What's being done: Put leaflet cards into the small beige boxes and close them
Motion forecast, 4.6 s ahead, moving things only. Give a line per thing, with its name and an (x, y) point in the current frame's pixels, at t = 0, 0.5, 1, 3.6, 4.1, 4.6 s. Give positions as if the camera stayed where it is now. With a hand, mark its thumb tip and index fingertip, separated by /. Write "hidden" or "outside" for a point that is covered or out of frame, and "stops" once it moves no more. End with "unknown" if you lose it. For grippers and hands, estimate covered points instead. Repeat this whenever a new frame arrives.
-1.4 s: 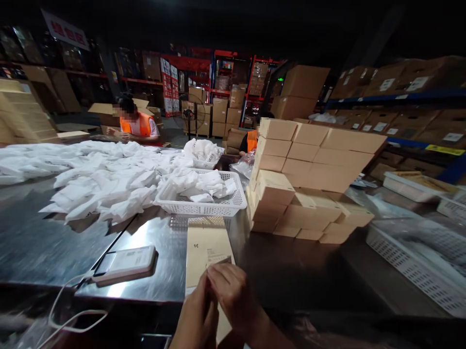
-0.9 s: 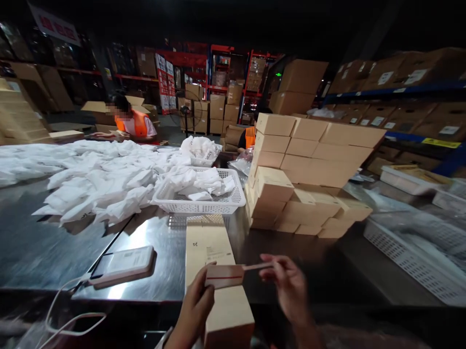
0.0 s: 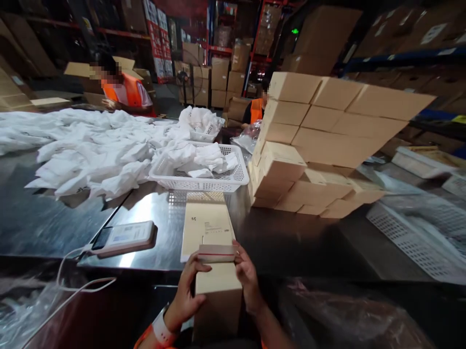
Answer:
small beige box: (217, 293) (214, 292) (214, 292) (176, 223) (221, 237) (225, 243)
left hand: (202, 300)/(206, 273) (209, 286)/(213, 266) (210, 280)/(214, 276) (143, 247)/(155, 239) (204, 256)/(187, 229) unknown
right hand: (238, 275)/(230, 240) (221, 289)/(218, 266) (221, 283)/(218, 273) unknown

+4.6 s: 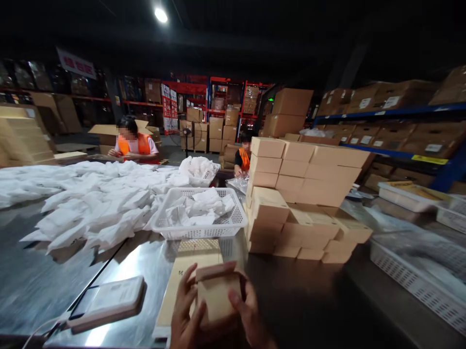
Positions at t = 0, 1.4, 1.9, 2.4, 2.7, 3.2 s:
small beige box: (218, 299) outside outside (214, 296) stops
right hand: (231, 293)/(228, 277) (223, 322)/(214, 319) (257, 312)/(250, 318) unknown

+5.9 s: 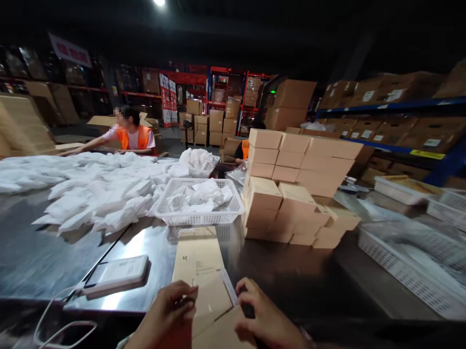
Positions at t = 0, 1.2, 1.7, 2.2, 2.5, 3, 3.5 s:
small beige box: (215, 312) (213, 304) (221, 313) (231, 315) (220, 319) (210, 326) (204, 321)
right hand: (230, 329)/(229, 311) (227, 268)/(228, 252) (227, 281)/(218, 273) (241, 271)/(236, 278) (311, 324)/(317, 335) (218, 291)/(217, 270) (209, 337)/(208, 303)

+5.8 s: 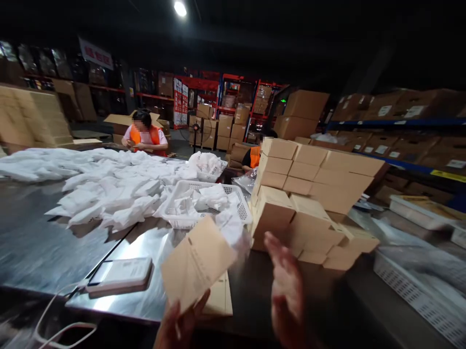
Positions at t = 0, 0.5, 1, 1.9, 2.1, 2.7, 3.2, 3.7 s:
small beige box: (197, 264) (222, 290) (231, 294) (232, 345) (231, 347) (240, 329) (225, 289) (221, 289)
white wrapped packet: (234, 238) (220, 276) hidden hidden hidden hidden hidden hidden
left hand: (176, 292)/(186, 274) (204, 295)/(207, 261) (224, 276)/(228, 267) (234, 311)/(238, 312) (234, 311)/(238, 315) (222, 310)/(229, 282) (214, 265)/(223, 247) (211, 266)/(216, 260)
right hand: (273, 292)/(278, 253) (241, 299)/(229, 277) (241, 279)/(250, 259) (232, 300)/(226, 293) (231, 300)/(224, 294) (293, 292)/(287, 297) (262, 299)/(267, 264) (229, 273)/(227, 257)

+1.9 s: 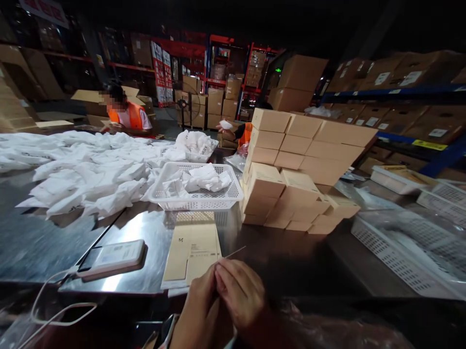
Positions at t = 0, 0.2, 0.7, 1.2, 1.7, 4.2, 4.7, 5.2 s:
small beige box: (222, 312) (221, 315) (231, 297) (215, 264) (212, 263) (216, 262) (246, 258) (335, 198)
small beige box: (193, 249) (193, 249) (193, 249) (193, 249) (193, 249) (193, 249) (189, 253) (186, 256)
left hand: (225, 283)/(229, 283) (225, 283)/(228, 286) (213, 282)/(220, 257) (205, 244)/(213, 226) (203, 244)/(208, 237) (202, 274)/(212, 272) unknown
right hand: (221, 275)/(215, 269) (220, 275)/(213, 270) (281, 262)/(275, 266) (251, 269)/(257, 238) (220, 248)/(218, 235) (219, 284)/(222, 272) (265, 269)/(274, 233) (328, 204)/(343, 195)

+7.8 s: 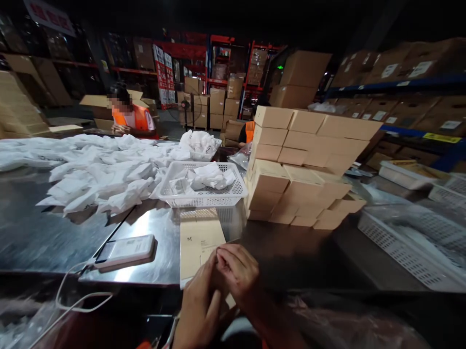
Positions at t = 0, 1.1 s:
small beige box: (221, 291) (210, 302)
left hand: (214, 284)/(218, 253) (196, 271)/(198, 256)
right hand: (222, 256)/(214, 254) (216, 265)/(214, 249)

